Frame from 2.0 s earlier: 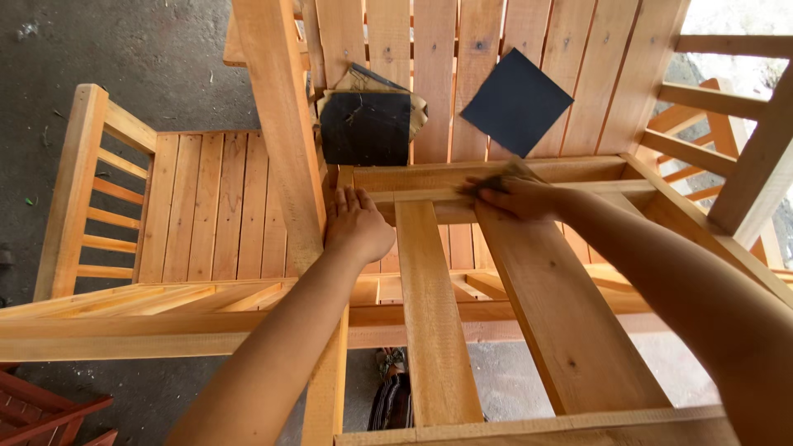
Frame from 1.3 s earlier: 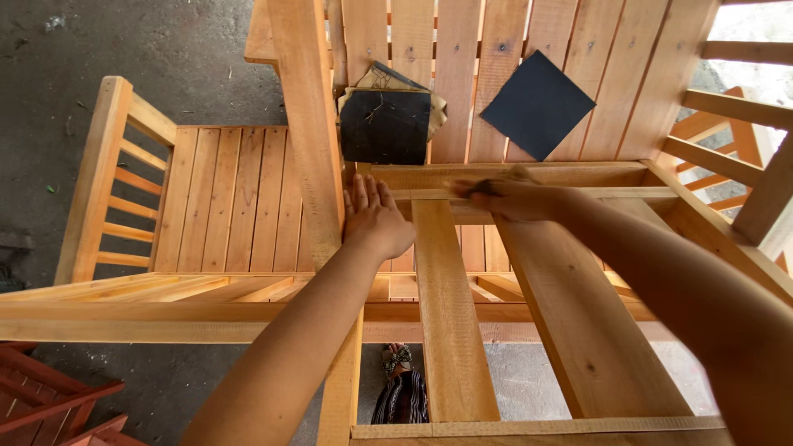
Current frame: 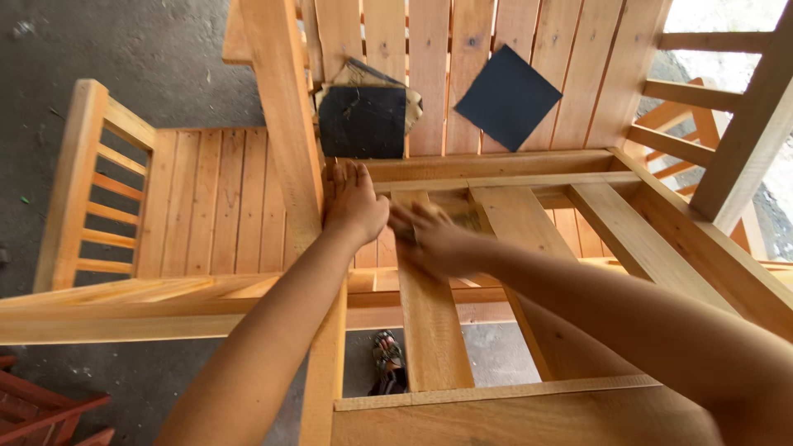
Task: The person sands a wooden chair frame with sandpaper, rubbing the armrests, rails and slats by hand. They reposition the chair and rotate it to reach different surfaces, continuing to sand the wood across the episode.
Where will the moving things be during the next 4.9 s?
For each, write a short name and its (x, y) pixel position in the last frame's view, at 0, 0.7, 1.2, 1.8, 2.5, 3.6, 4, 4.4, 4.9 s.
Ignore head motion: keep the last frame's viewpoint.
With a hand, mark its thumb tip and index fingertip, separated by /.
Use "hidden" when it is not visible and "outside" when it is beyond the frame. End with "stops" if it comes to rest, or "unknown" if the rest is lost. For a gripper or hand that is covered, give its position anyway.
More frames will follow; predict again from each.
worn folded sandpaper with tan backing: (436, 223) (417, 223) (447, 229) (456, 260) (449, 228) (444, 247) (432, 212) (435, 203) (463, 214)
left hand: (381, 193)/(358, 161) (371, 215)/(360, 180) (376, 212)/(361, 178) (378, 208)/(363, 176) (379, 210)/(362, 177) (381, 209)/(366, 176) (384, 208)/(370, 175) (389, 203)/(373, 170) (387, 195)/(375, 163)
right hand: (399, 254)/(386, 222) (378, 246)/(380, 221) (380, 236)/(384, 205) (389, 278)/(392, 239) (384, 224)/(396, 197) (419, 266)/(409, 252) (410, 234)/(405, 223) (410, 223)/(408, 210) (394, 212)/(407, 184)

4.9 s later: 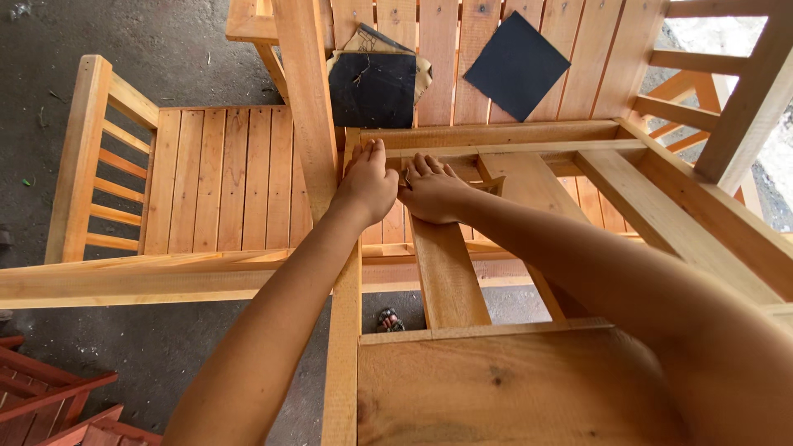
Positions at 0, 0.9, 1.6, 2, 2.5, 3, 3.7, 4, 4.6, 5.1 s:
worn folded sandpaper with tan backing: (461, 187) (455, 184) (469, 239) (472, 239) (487, 277) (480, 262) (464, 239) (469, 251) (435, 195) (443, 220)
left hand: (388, 168)/(374, 137) (383, 165)/(370, 137) (378, 168)/(367, 141) (390, 190)/(376, 164) (397, 209)/(379, 181) (387, 207)/(373, 186) (395, 209)/(389, 196) (395, 209)/(387, 185) (388, 190)/(373, 166) (389, 195)/(376, 170)
right hand: (394, 185)/(406, 159) (383, 187)/(393, 155) (396, 275)/(390, 231) (399, 269)/(396, 224) (406, 312)/(399, 266) (403, 293)/(392, 262) (392, 279)/(378, 251) (398, 291)/(385, 259) (384, 205)/(386, 181) (391, 236)/(386, 212)

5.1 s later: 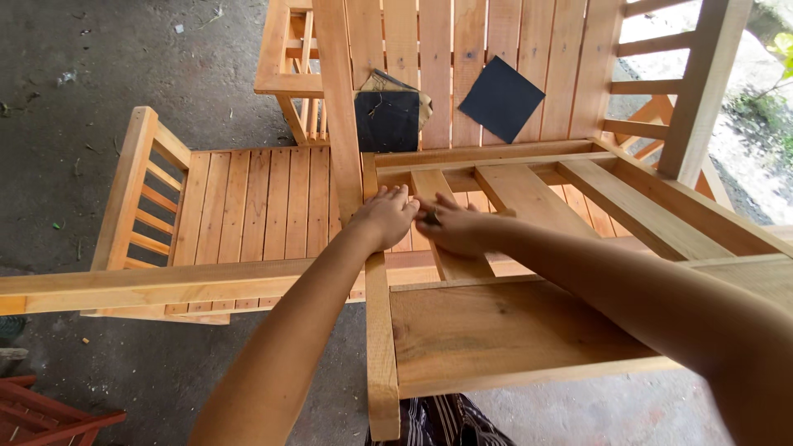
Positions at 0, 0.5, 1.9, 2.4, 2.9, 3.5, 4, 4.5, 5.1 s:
worn folded sandpaper with tan backing: (461, 218) (488, 239) (480, 226) (483, 220) (396, 148) (386, 204) (377, 203) (372, 210) (372, 228)
left hand: (414, 200)/(401, 184) (410, 191)/(396, 176) (402, 178)/(394, 164) (357, 169)/(366, 157) (374, 162)/(356, 143) (394, 214)/(386, 195) (389, 217)/(375, 197) (394, 219)/(377, 199) (393, 240)/(374, 216)
right hand: (418, 231)/(411, 217) (433, 259)/(428, 238) (426, 234)/(426, 210) (420, 232)/(417, 217) (413, 95)/(382, 115) (452, 130)/(439, 136) (446, 166)/(445, 166) (452, 167)/(453, 170) (455, 175)/(458, 178)

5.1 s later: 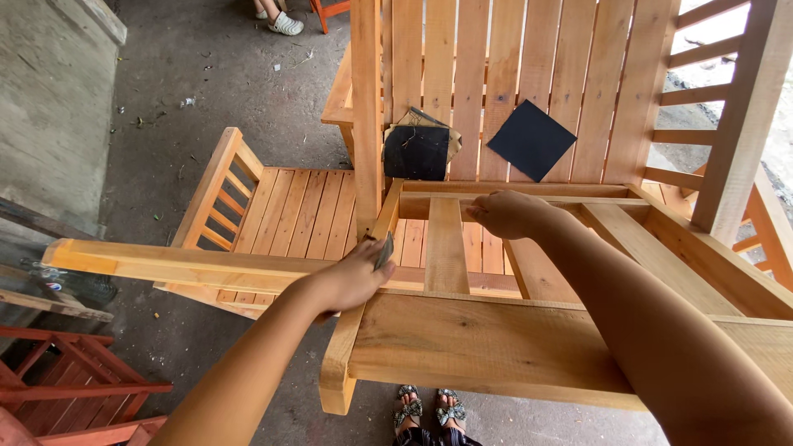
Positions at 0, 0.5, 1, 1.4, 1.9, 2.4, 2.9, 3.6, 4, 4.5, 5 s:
worn folded sandpaper with tan backing: (379, 249) (359, 245) (374, 214) (380, 207) (383, 203) (381, 211) (379, 214) (397, 193) (401, 196) (404, 200) (406, 192)
left hand: (394, 263)/(385, 239) (404, 266)/(397, 248) (406, 235)/(404, 209) (396, 241)/(394, 230) (398, 237)/(396, 227) (404, 236)/(403, 211) (398, 242)/(397, 219) (410, 213)/(402, 211) (424, 205)/(413, 216) (421, 214)/(405, 210) (417, 202)/(398, 190)
right hand: (464, 211)/(471, 214) (474, 212)/(481, 216) (487, 213)/(492, 214) (488, 217)/(496, 217) (493, 218)/(499, 216) (483, 214)/(486, 185) (490, 220)/(493, 193) (508, 225)/(513, 214) (504, 202)/(508, 193) (492, 198)/(494, 193) (491, 202)/(491, 203)

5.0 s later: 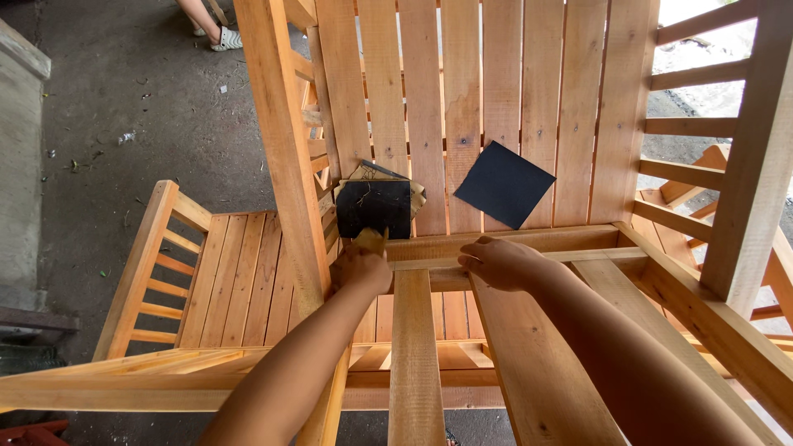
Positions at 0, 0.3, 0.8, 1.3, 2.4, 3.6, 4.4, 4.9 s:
worn folded sandpaper with tan backing: (368, 244) (372, 247) (371, 245) (370, 239) (363, 260) (373, 311) (369, 303) (373, 326)
left hand: (381, 255)/(359, 241) (385, 266)/(369, 276) (384, 253)/(361, 250) (383, 240)/(367, 248) (382, 266)/(368, 260) (353, 338)/(351, 306) (362, 329)/(351, 293) (357, 366)/(353, 332)
right hand: (463, 260)/(465, 256) (460, 261)/(464, 262) (467, 258)/(470, 260) (463, 258)/(467, 259) (470, 253)/(471, 252) (461, 254)/(465, 250) (478, 299)/(478, 282) (509, 364)/(510, 335)

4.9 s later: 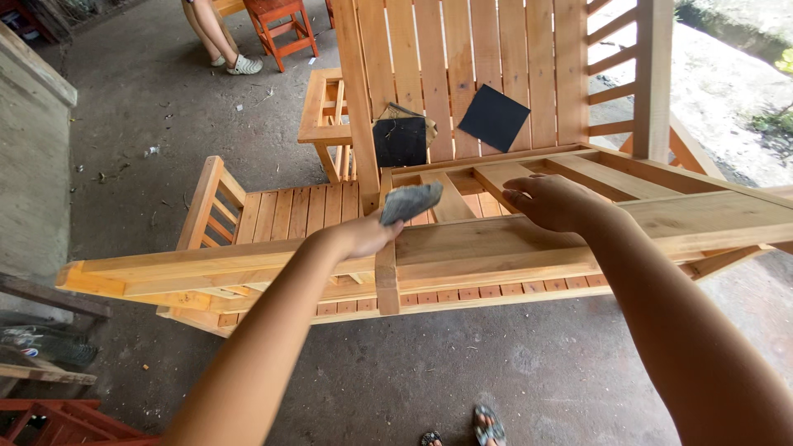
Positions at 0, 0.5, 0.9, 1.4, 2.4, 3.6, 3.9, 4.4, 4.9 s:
worn folded sandpaper with tan backing: (409, 203) (416, 203) (420, 213) (439, 204) (440, 186) (347, 125) (387, 144) (390, 138) (384, 151)
left hand: (401, 225)/(392, 218) (414, 225)/(395, 234) (421, 230)/(404, 236) (442, 220)/(424, 215) (440, 205)/(419, 218) (308, 147)/(302, 136) (329, 151)/(330, 142) (332, 147)/(337, 137) (349, 132)/(353, 97)
right hand: (507, 194)/(506, 190) (510, 192)/(509, 192) (503, 187)/(502, 188) (519, 162)/(515, 160) (546, 155)/(540, 148) (329, 150)/(343, 125) (363, 170)/(382, 135) (373, 168)/(383, 128) (378, 171)/(384, 135)

